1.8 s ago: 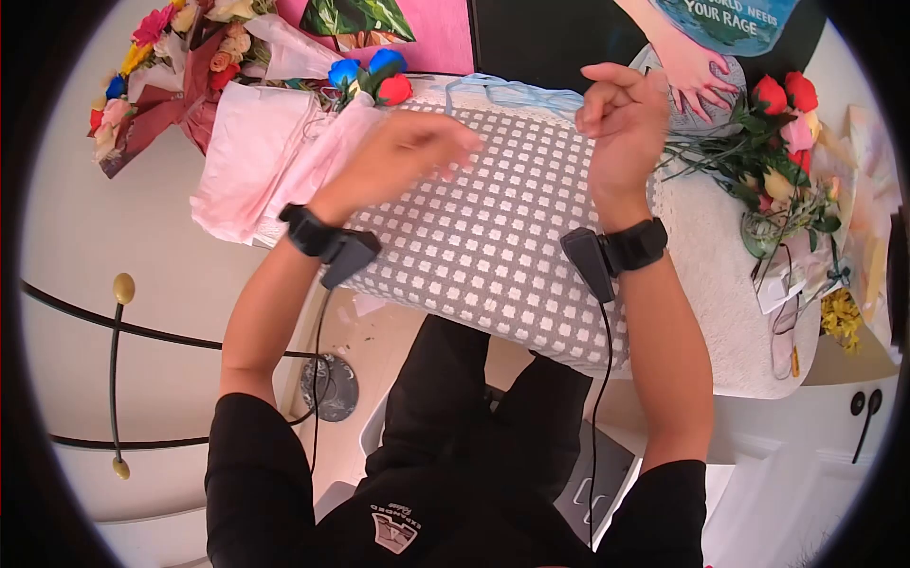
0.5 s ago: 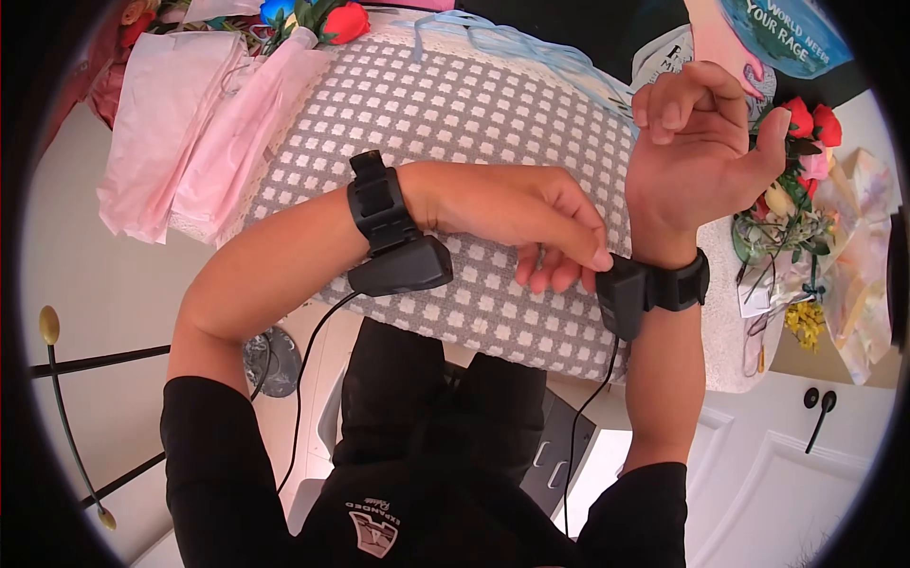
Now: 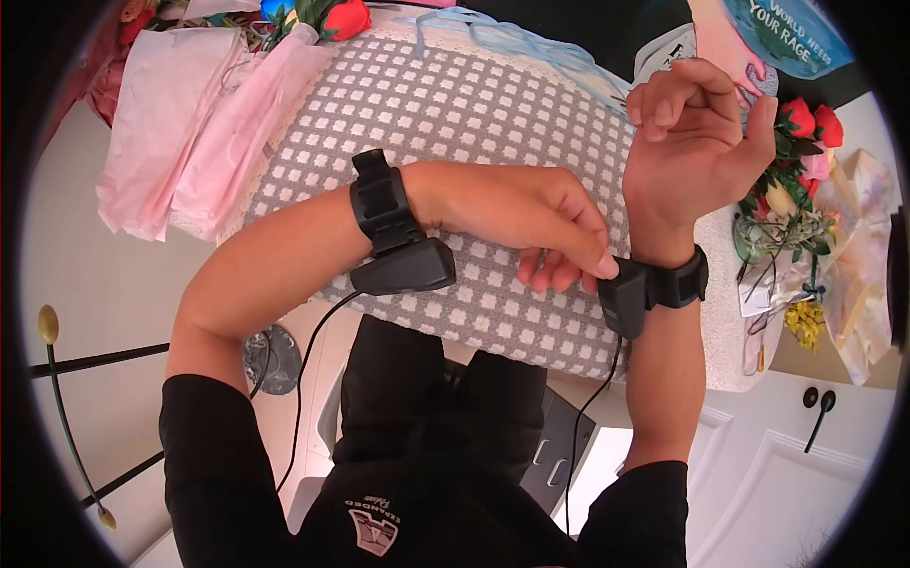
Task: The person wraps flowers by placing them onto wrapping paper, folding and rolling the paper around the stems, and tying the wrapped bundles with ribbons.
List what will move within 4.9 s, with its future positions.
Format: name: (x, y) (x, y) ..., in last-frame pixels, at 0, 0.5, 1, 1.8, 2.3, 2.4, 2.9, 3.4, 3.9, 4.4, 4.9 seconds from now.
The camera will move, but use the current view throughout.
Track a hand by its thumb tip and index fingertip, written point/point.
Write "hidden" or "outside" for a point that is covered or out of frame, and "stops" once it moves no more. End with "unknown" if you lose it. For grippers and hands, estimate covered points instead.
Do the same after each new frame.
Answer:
pink-wrapped bouquet of blue and red roses: (270, 94) (270, 94) (270, 94) (270, 94) (270, 94) (270, 94) (270, 94) (255, 87) (278, 76) (523, 65) (602, 66)
light blue ribbon: (547, 51) (547, 51) (547, 51) (547, 51) (547, 51) (547, 51) (547, 51) (547, 51) (561, 69) (564, 100) (566, 166)
left hand: (611, 269)/(574, 286) (617, 241)/(583, 273) (586, 103)/(565, 130) (542, 50)/(534, 80) (508, 17)/(499, 47) (502, 16)/(493, 43) (253, 102)/(229, 76) (231, 124)/(226, 111) (271, 81)/(295, 56) (527, 78)/(555, 48) (616, 90)/(600, 83)
right hand: (777, 117)/(678, 64) (753, 95)/(672, 65) (677, 74)/(640, 78) (680, 77)/(648, 80) (642, 73)/(615, 83) (641, 76)/(615, 86) (638, 75)/(611, 86) (598, 87)/(597, 81) (577, 90)/(574, 79) (552, 119)/(561, 117) (672, 71)/(638, 47)

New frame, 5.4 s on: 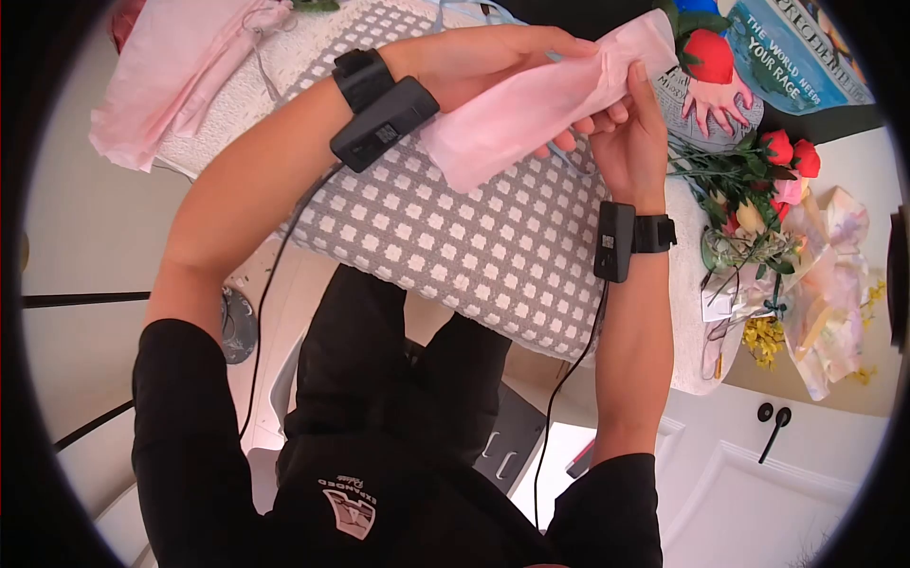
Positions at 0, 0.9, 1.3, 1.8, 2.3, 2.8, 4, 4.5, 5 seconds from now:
pink-wrapped bouquet of blue and red roses: (576, 88) (559, 100) (561, 100) (566, 86) (473, 88) (559, 83) (541, 99) (502, 135) (496, 134)
light blue ribbon: (566, 156) (547, 152) (566, 163) (548, 149) (550, 134) (599, 144) (541, 48) (536, 81) (549, 116)
left hand: (594, 48)/(603, 107) (583, 96)/(580, 101) (582, 91)/(579, 124) (590, 71)/(572, 114) (560, 4)/(570, 48) (578, 68)/(575, 107) (552, 15)/(566, 33) (573, 52)/(579, 72) (571, 75)/(565, 89)
right hand: (645, 70)/(621, 71) (613, 69)/(594, 60) (644, 68)/(618, 52) (678, 73)/(633, 42) (537, 112)/(548, 101) (611, 78)/(591, 74) (569, 82)/(564, 105) (525, 101)/(531, 108) (581, 70)/(567, 69)

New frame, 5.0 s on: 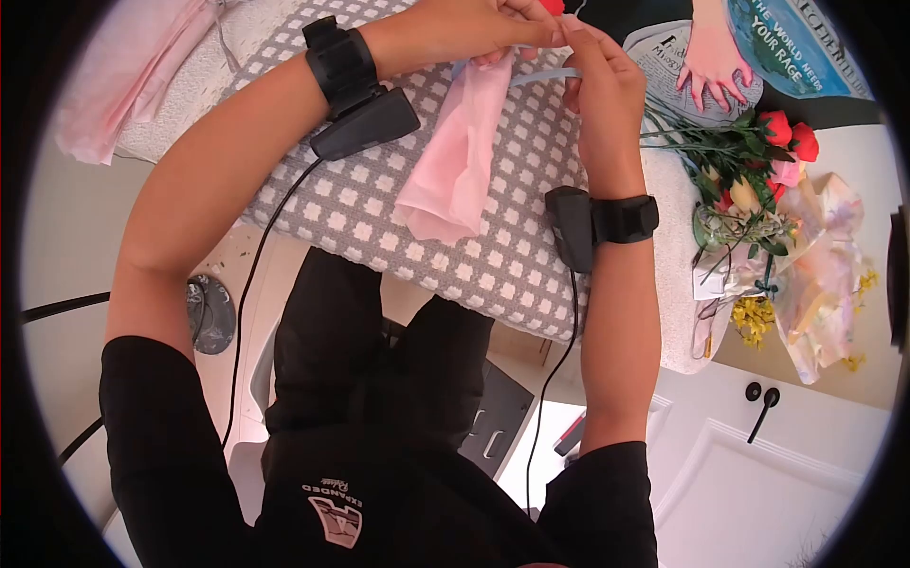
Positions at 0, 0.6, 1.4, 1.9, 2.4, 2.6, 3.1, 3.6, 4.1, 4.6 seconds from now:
pink-wrapped bouquet of blue and red roses: (478, 97) (500, 102) (522, 103) (517, 88) (512, 84) (520, 86) (526, 67) (473, 49) (500, 79) (500, 68)
light blue ribbon: (540, 75) (563, 69) (538, 47) (544, 30) (528, 16) (522, 15) (567, 29) (535, 43) (547, 42) (549, 33)
left hand: (564, 34)/(557, 50) (551, 35)/(551, 48) (567, 35)/(543, 58) (556, 8)/(533, 32) (572, 26)/(570, 22) (569, 18)/(569, 17) outside outside (562, 6)/(497, 42) (538, 27)/(511, 52)
right hand: (575, 30)/(560, 29) (636, 28)/(655, 29) (587, 20)/(593, 7) (561, 36)/(555, 35) (548, 38)/(544, 32) (549, 35)/(544, 31) (573, 29)/(566, 38) (543, 34)/(536, 41) (559, 34)/(550, 43) (594, 23)/(564, 34)

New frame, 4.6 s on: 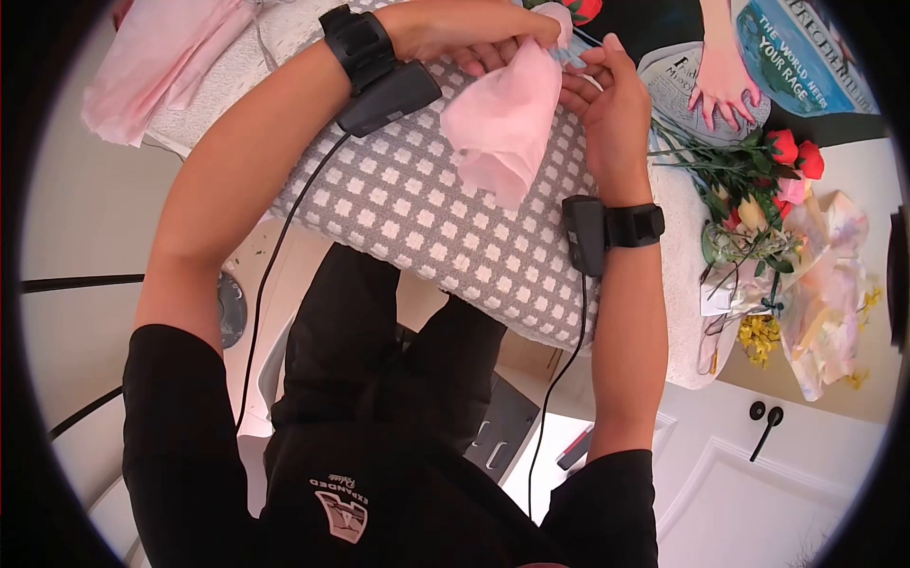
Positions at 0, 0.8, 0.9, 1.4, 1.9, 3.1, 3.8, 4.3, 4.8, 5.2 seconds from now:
pink-wrapped bouquet of blue and red roses: (523, 85) (290, 24) (289, 23) (263, 5) stops
light blue ribbon: (569, 54) outside outside outside stops
pink wrapping paper sheet: (159, 60) (159, 60) (159, 60) (159, 60) (124, 88) (138, 74) (104, 80) (466, 32) (556, 63) (518, 73)
left hand: (559, 48)/(535, 70) outside outside unknown

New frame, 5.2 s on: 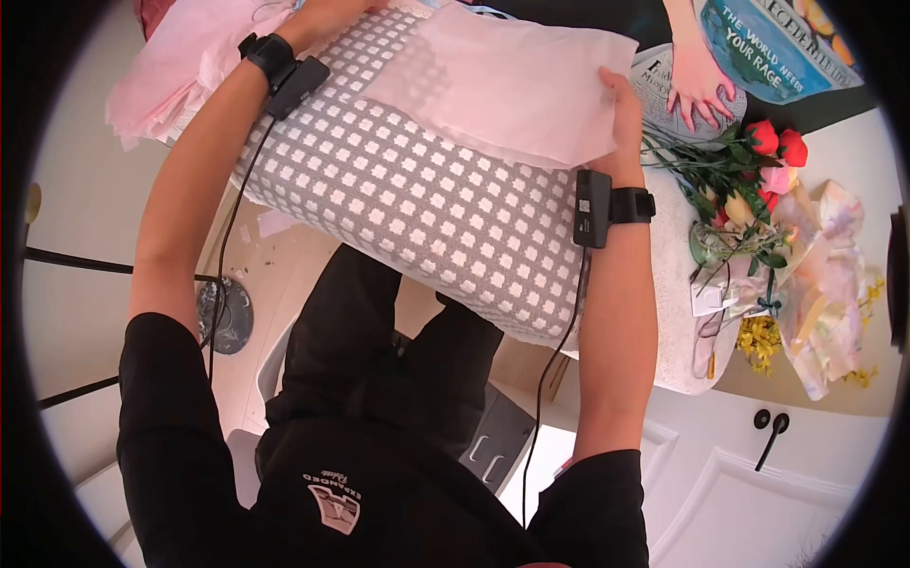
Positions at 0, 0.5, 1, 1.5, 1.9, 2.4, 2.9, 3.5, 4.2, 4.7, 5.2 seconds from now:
pink wrapping paper sheet: (505, 88) (495, 92) (480, 111) (482, 104) (485, 106) stops
left hand: outside/(392, 3) (466, 6)/(459, 13) (446, 17)/(449, 19) (453, 15)/(460, 16) (458, 15)/(461, 18) (455, 21)/(462, 21) stops
right hand: (608, 69)/(583, 64) (598, 79)/(584, 74) (651, 76)/(644, 76) (666, 70)/(655, 70) (724, 145)/(710, 150) (700, 144)/(713, 167) (686, 143)/(696, 159) (703, 148)/(697, 142) (690, 143)/(680, 136) (685, 142)/(684, 159) (690, 139)/(686, 146)

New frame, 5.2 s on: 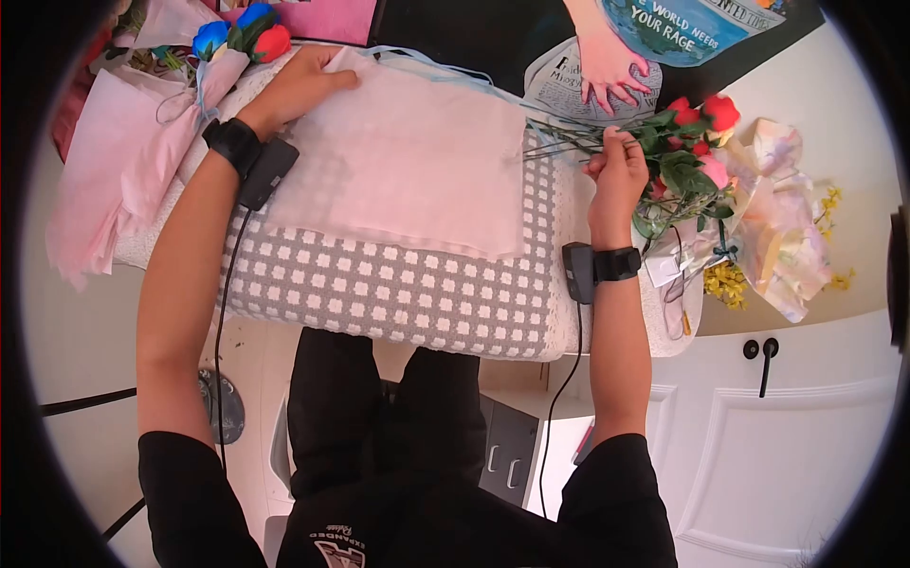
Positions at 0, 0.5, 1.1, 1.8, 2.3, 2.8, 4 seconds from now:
pink wrapping paper sheet: (401, 153) (402, 155) (398, 158) (431, 189) (393, 197) (410, 213) (419, 203)
red rose with bent stem: (719, 114) (747, 168) (747, 191) (614, 65) (445, 38) (406, 77) (409, 71)
red rose with straight stem: (682, 114) (731, 259) (713, 269) (529, 96) (261, 82) (323, 75) (321, 95)
left hand: (357, 78)/(362, 76) (355, 83)/(363, 77) (358, 79)/(365, 76) (394, 90)/(395, 101) (397, 97)/(390, 109) (395, 127)/(390, 121) (399, 136)/(393, 70)
right hand: (612, 130)/(609, 137) (655, 137)/(643, 141) (667, 142)/(653, 137) (570, 119)/(556, 119) (405, 147)/(411, 129) (407, 144)/(414, 117) (470, 129)/(472, 113)

